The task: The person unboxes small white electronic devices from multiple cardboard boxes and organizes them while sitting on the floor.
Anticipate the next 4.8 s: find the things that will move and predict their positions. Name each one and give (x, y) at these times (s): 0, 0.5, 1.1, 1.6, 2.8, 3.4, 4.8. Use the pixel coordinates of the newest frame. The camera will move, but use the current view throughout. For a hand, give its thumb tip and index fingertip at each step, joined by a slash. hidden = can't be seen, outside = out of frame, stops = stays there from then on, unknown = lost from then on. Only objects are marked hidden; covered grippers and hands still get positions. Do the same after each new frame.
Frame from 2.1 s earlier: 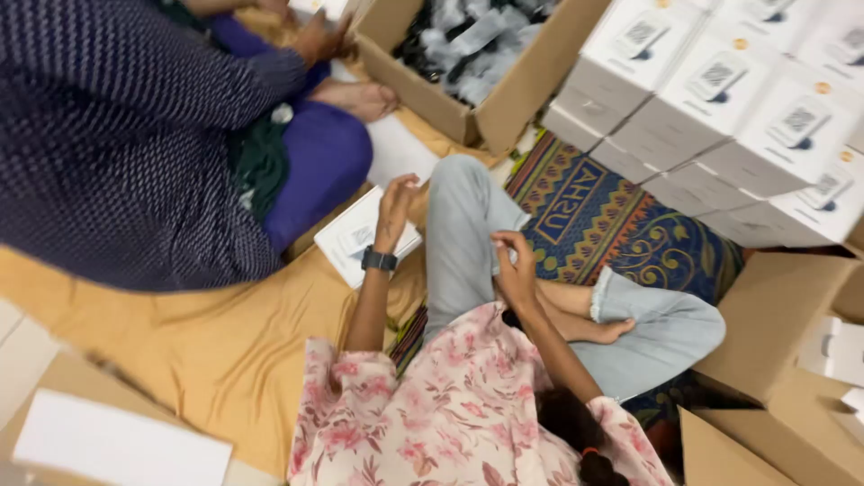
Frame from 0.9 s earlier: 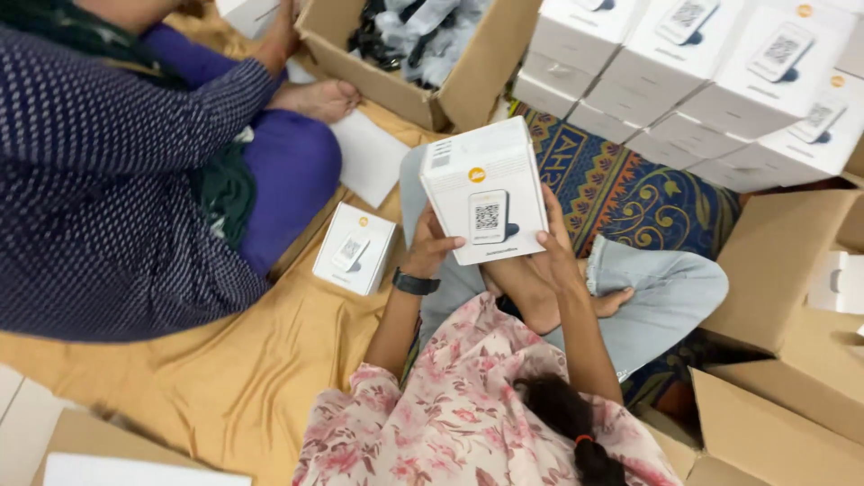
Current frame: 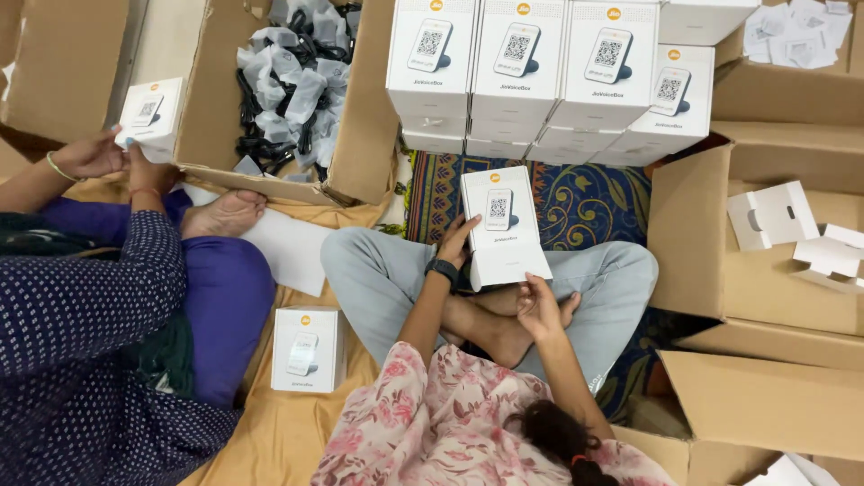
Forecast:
white JioVoiceBox product box: (501, 216) (509, 221) (508, 219) (503, 222) (515, 220) (531, 225) (531, 208)
white cardboard insert with round hole: hidden hidden hidden (496, 240) (539, 233) outside outside
folded white cardboard insert: hidden hidden hidden hidden (489, 236) (489, 236) outside
left hand: (478, 217)/(474, 209) (423, 251)/(435, 268) (517, 279)/(517, 270) (506, 273)/(507, 244) (473, 250)/(477, 233) (490, 270)/(502, 255) (490, 255)/(500, 241)
right hand: (530, 275)/(530, 276) (523, 284)/(522, 283) (519, 281)/(518, 279) (524, 198)/(529, 169) (577, 275)/(592, 265) outside outside

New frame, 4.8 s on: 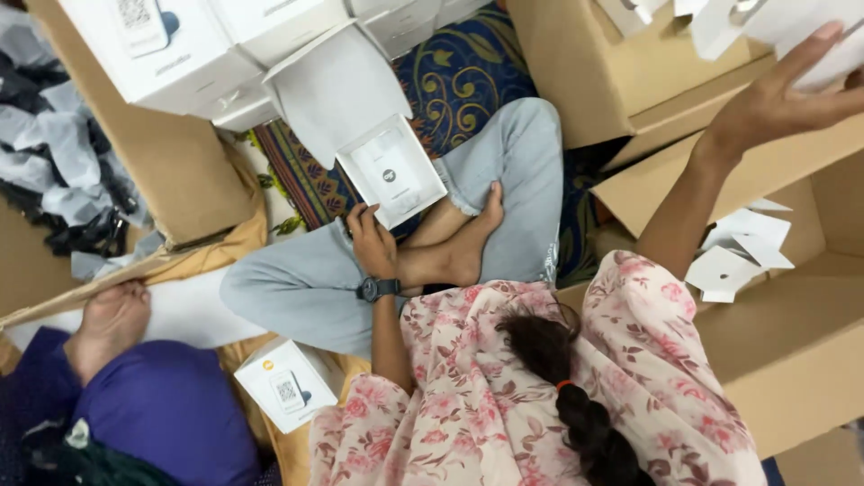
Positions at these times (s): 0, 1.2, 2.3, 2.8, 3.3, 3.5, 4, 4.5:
white JioVoiceBox product box: (382, 157) (380, 167) (377, 161) (374, 152) (369, 149) (377, 150) (384, 170) (409, 201)
folded white cardboard insert: (810, 34) (702, 69) stops
white Jio manual booklet: (389, 173) (383, 181) (382, 175) (483, 83) hidden hidden hidden hidden
left hand: (377, 223)/(377, 204) (372, 228)/(377, 225) (373, 230)/(377, 223) (370, 223)/(374, 213) (363, 220)/(366, 208) (362, 215)/(356, 196) (283, 144)/(295, 122) (377, 209)/(366, 203)
right hand: (830, 39)/outside (392, 165)/(388, 164) (375, 188)/(395, 160) (476, 106)/(480, 69) unknown

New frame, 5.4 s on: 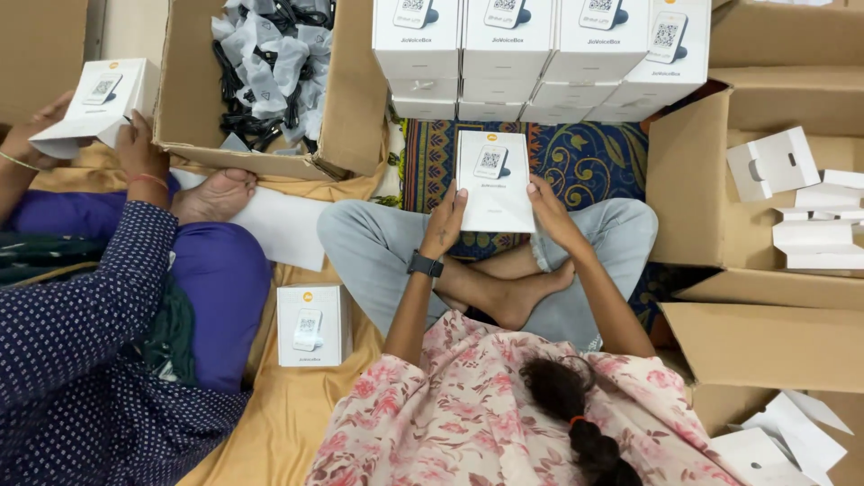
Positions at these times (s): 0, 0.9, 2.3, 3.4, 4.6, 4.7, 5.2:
white JioVoiceBox product box: (493, 180) (504, 141) (498, 164) (730, 110) outside stops
left hand: (465, 190)/(458, 179) (473, 138)/(458, 109) (452, 185)/(462, 152) (522, 250)/(514, 224) (527, 273)/(524, 252) (528, 274)/(524, 255) (445, 126)/(402, 102)
right hand: (531, 185)/(530, 176) (534, 136)/(540, 102) (526, 177)/(536, 143) (772, 157)/(737, 146) (780, 4)/(762, 9) (788, 27)/(782, 23) (519, 196)/(532, 177)

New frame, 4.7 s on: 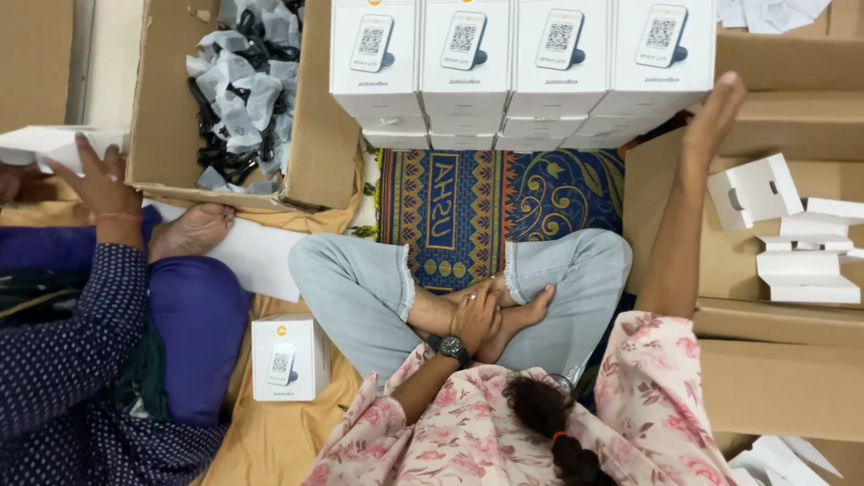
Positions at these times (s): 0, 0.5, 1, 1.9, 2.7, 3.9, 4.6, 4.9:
white JioVoiceBox product box: (289, 358) (289, 358) (289, 358) (289, 358) (289, 358) (323, 339) (336, 294) (467, 226)
left hand: (501, 313)/(497, 293) (408, 175)/(364, 153) (363, 106)/(344, 83) (362, 107)/(343, 84) (311, 264)/(284, 246) (298, 344)/(306, 337) (319, 336)/(272, 296) (427, 246)/(409, 207)
right hand: (728, 80)/(724, 72) (487, 237)/(499, 218) (466, 243)/(476, 227) (464, 244)/(473, 231) (477, 265)/(484, 263) (481, 264)/(486, 259) (478, 253)/(479, 247) (528, 243)/(500, 231)

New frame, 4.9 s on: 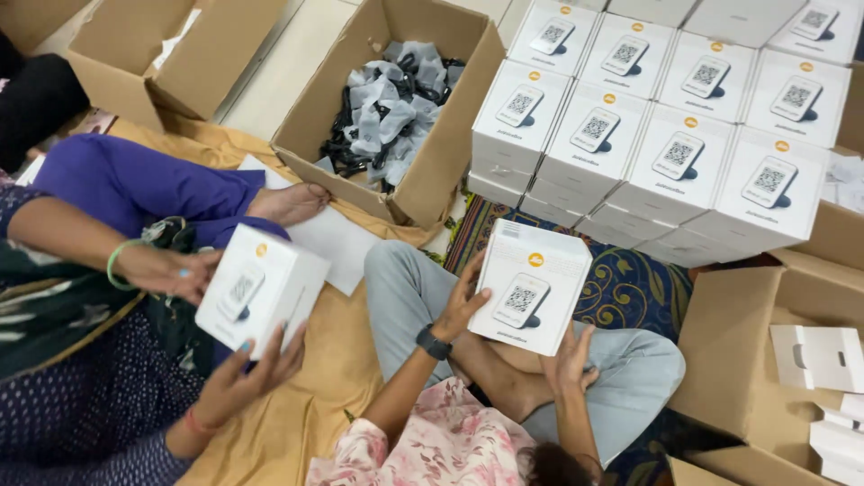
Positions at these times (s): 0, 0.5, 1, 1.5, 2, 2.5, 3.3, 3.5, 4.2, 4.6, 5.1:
white JioVoiceBox product box: (529, 288) (554, 282) (540, 274) (550, 275) (550, 286) (549, 282) (562, 293) stops
left hand: (490, 293)/(482, 251) (533, 268)/(522, 258) (513, 259)/(514, 259) (504, 261)/(512, 261) (507, 371)/(519, 354) (551, 337)/(553, 322) (540, 346)/(538, 333) (542, 349)/(543, 337) (534, 330)/(541, 315) (518, 302)/(520, 285) (514, 292)/(519, 281)
right hand: (579, 325)/(553, 304) (562, 316)/(548, 310) (556, 316)/(543, 315) (563, 334)/(558, 326) (556, 343)/(552, 332) (554, 341)/(552, 331) (602, 304)/(602, 285) (611, 306)/(617, 282) (569, 306)/(560, 293) (547, 317)/(550, 305) (552, 324)/(557, 314)

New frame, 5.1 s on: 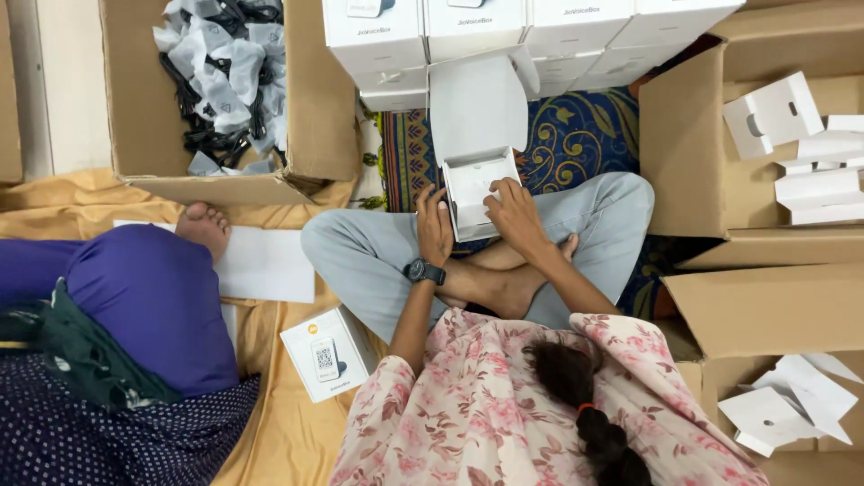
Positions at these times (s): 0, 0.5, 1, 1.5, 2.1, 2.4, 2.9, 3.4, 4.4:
white JioVoiceBox product box: (482, 178) (474, 179) (477, 189) (470, 195) (470, 197) (465, 204) (474, 211) (480, 197) (479, 204)
white cardboard insert with round hole: (481, 189) (570, 163) (558, 142) (588, 131) outside (817, 385) (737, 384) stops
left hand: (441, 203)/(443, 189) (474, 229)/(479, 216) (478, 246)/(490, 227) (474, 253)/(484, 236) (478, 252)/(488, 238) (473, 259)/(482, 246) (463, 246)/(465, 229) (465, 234)/(466, 209) (454, 225)/(454, 211)
right hand: (489, 217)/(490, 205) (616, 219)/(621, 215) (534, 205)/(568, 168) (593, 186)/(589, 163) outside (791, 435)/(832, 403) (608, 255)/(610, 236) (484, 230)/(480, 224) (526, 219)/(523, 207)

